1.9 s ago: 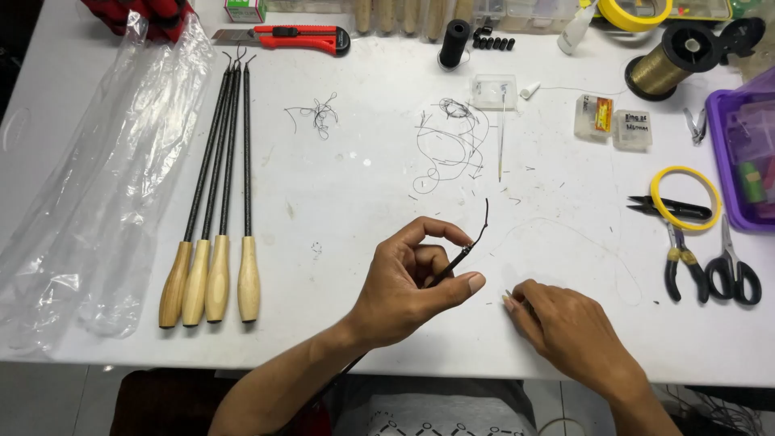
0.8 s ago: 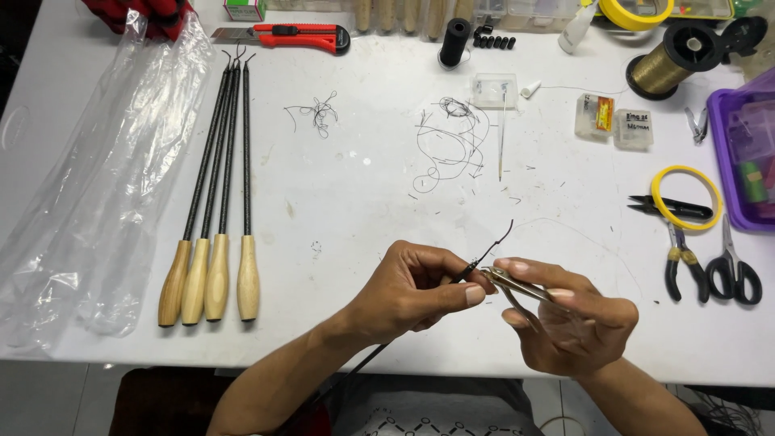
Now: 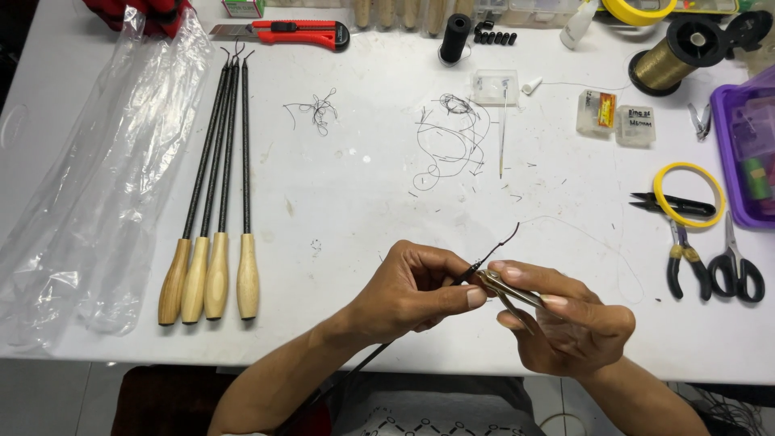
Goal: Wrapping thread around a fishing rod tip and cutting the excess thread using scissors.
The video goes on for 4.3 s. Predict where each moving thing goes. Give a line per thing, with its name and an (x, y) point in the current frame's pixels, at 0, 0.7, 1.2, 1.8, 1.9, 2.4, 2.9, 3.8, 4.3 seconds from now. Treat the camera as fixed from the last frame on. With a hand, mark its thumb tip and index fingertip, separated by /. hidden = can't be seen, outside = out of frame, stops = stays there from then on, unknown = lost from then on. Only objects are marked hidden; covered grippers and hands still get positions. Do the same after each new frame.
black fishing rod with cord tip: (458, 280) (459, 279) (446, 276) (448, 270) (447, 269) (460, 257) (455, 295) stops
metal nail clipper: (509, 292) (510, 292) (520, 287) (552, 300) stops
fine strand of wrapping thread: (569, 225) (569, 225) (569, 225) (569, 225) (569, 225) (508, 272) (516, 278) (519, 283) (519, 285)
left hand: (480, 296)/(489, 292) (481, 295)/(489, 293) (480, 288)/(488, 291) (486, 278)/(492, 279) (483, 276)/(488, 282) (460, 263)/(472, 245) (433, 264)/(491, 252) (440, 275)/(491, 253) (445, 278)/(494, 256)
right hand: (512, 322)/(560, 306) (513, 315)/(559, 308) (510, 299)/(513, 288) (512, 299)/(483, 241) (505, 290)/(470, 251) (520, 287)/(508, 287) (525, 285)/(517, 287) (532, 291)/(523, 291) (530, 291)/(521, 291)

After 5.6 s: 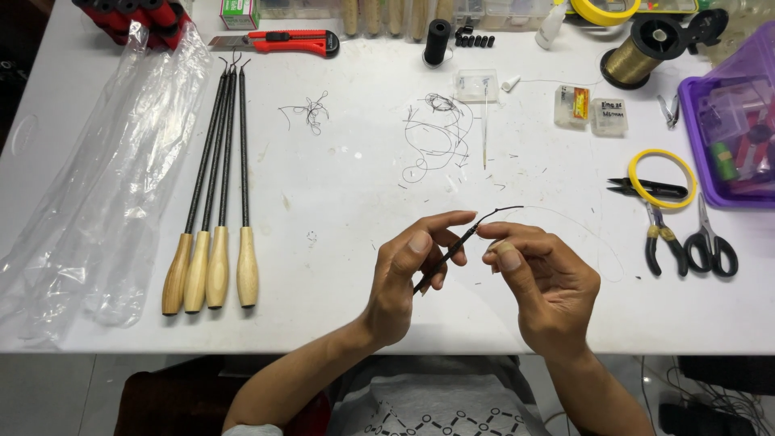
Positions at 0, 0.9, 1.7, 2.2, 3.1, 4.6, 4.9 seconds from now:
black fishing rod with cord tip: (441, 262) (441, 273) (450, 282) (436, 295) (418, 305) (425, 276) (423, 271)
fine strand of wrapping thread: (493, 245) (466, 253) (560, 187) (495, 243) (451, 282) (465, 273) (458, 272)
left hand: (422, 236)/(470, 217) (423, 232)/(448, 211) (360, 387)/(356, 350) (394, 353)/(394, 320) (424, 313)/(430, 283) (435, 282)/(438, 262) (430, 273)/(431, 253)
right hand: (506, 252)/(497, 253) (457, 264)/(452, 262) (564, 199)/(557, 193) (503, 251)/(495, 251) (456, 292)/(449, 287) (478, 284)/(482, 289) (468, 282)/(474, 284)

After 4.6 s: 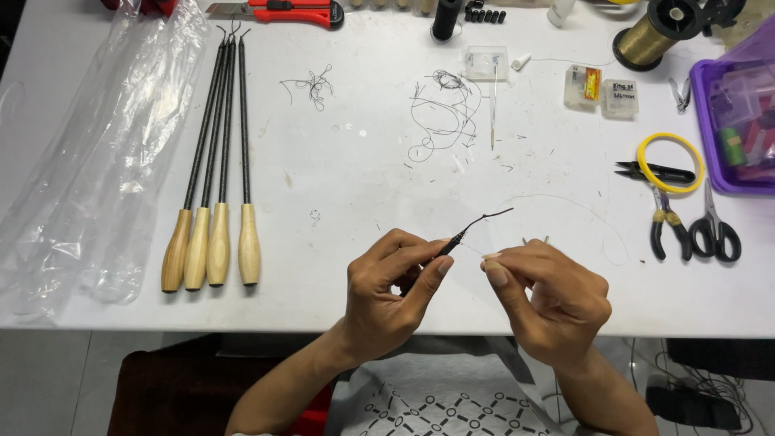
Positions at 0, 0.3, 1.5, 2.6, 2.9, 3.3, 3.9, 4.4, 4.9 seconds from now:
black fishing rod with cord tip: (436, 257) (434, 251) (464, 258) (467, 257) (468, 258) (468, 257) (479, 259) (483, 251) (466, 249)
fine strand of wrapping thread: (480, 253) (473, 252) (508, 247) (508, 248) (508, 246) (506, 249) (515, 254) (498, 252) (481, 253)
left hand: (447, 263)/(450, 242) (441, 254)/(443, 233) (483, 258)/(480, 223) (482, 259)/(485, 231) (481, 259)/(487, 234) (480, 255)/(485, 229) (485, 271)/(486, 240) (485, 267)/(492, 240) (476, 264)/(478, 228)
right hand: (491, 265)/(495, 270) (480, 263)/(486, 265) (517, 256)/(520, 262) (514, 257)/(516, 263) (514, 256)/(517, 261) (511, 260)/(515, 263) (532, 259)/(529, 263) (485, 269)/(485, 265) (465, 271)/(467, 275)

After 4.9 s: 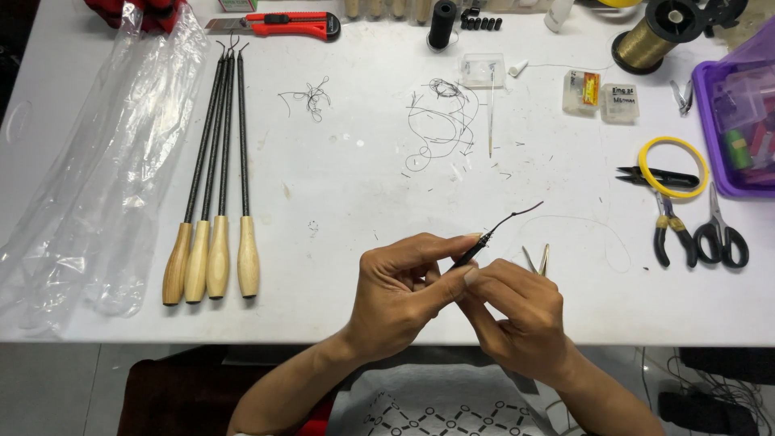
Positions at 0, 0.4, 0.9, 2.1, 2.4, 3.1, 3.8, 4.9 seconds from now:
black fishing rod with cord tip: (460, 262) (429, 237) (414, 212) (413, 207) (413, 207) (413, 205) (429, 210) (457, 225)
thin hook needle tool: (490, 116) (490, 116) hidden (536, 57) (534, 57) (535, 56) (561, 103) (564, 224)
left hand: (471, 276)/(473, 240) (439, 251)/(437, 218) (421, 224)/(422, 198) (420, 217)/(421, 193) (420, 218)/(421, 193) (420, 217)/(421, 193) (436, 222)/(438, 193) (465, 238)/(468, 209)
right hand: (461, 282)/(463, 287) (484, 191)/(486, 176) (475, 109)/(486, 100) (521, 55)/(508, 59) (520, 55)/(505, 62) (519, 55)/(504, 61) (546, 111)/(530, 111) (562, 254)/(537, 249)

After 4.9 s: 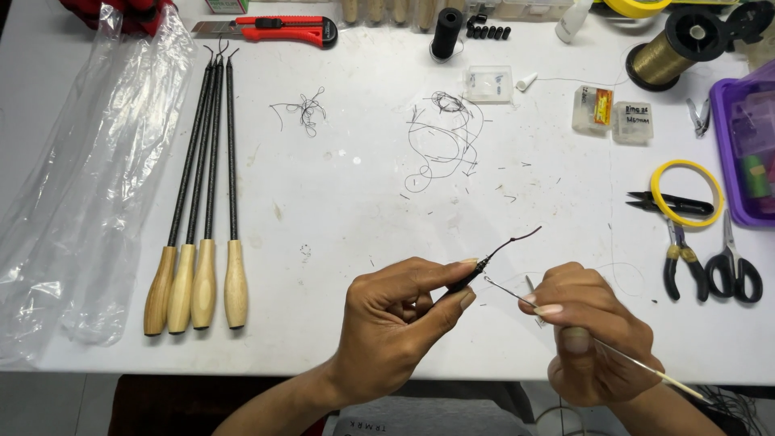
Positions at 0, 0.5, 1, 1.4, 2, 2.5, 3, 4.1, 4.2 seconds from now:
black fishing rod with cord tip: (460, 283) (460, 281) (412, 268) (413, 265) (417, 261) (276, 301) (293, 268) (296, 256) (297, 255)
metal nail clipper: (534, 294) (534, 294) (534, 294) (534, 294) (534, 294) (534, 294) (533, 294) (576, 232) (573, 236)
thin hook needle tool: (593, 339) (585, 342) (536, 139) (505, 134) stops
left hand: (468, 298)/(472, 266) (466, 297)/(470, 264) (417, 281)/(423, 251) (419, 278)/(426, 252) (417, 276)/(431, 247) (503, 307)/(539, 292) (505, 279)/(537, 265) (502, 258)/(524, 245) (503, 259)/(529, 245)
right hand: (576, 323)/(548, 314) (580, 340)/(552, 316) (553, 178)/(531, 123) (520, 157)/(499, 110) (539, 222)/(531, 190) (541, 323)/(559, 298) (524, 307)/(542, 290) (588, 256)/(603, 194) (583, 261)/(597, 205)

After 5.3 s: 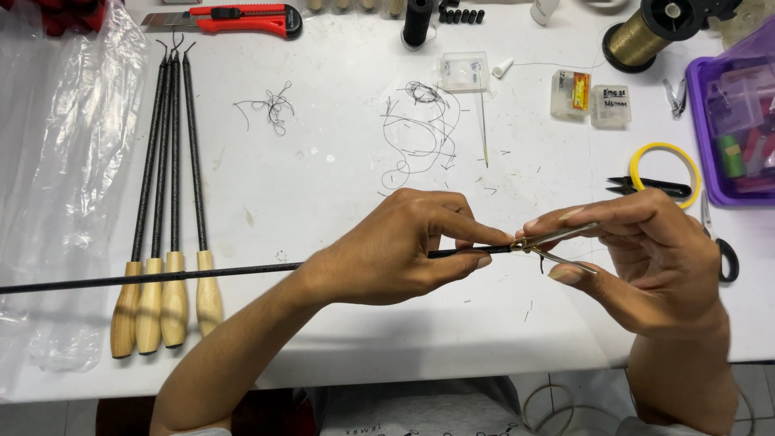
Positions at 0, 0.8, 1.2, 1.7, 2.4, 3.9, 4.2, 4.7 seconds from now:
black fishing rod with cord tip: (266, 269) (268, 268) (270, 268) (277, 262) (480, 244) (506, 304) stops
metal nail clipper: (552, 245) (555, 248) (610, 203) (508, 302) (530, 326) stops
left hand: (487, 261)/(515, 243) (488, 261)/(517, 243) (486, 260)/(507, 213) (497, 236)/(499, 228) (478, 260)/(475, 252) (501, 318)/(505, 306) (499, 317)/(508, 305) (495, 311)/(511, 309)
right hand: (554, 275)/(582, 222) (561, 275)/(583, 224) (617, 234)/(663, 182) (500, 310)/(519, 311) (511, 315)/(522, 239) (596, 315)/(591, 313) (591, 314)/(586, 310) (587, 311)/(582, 306)

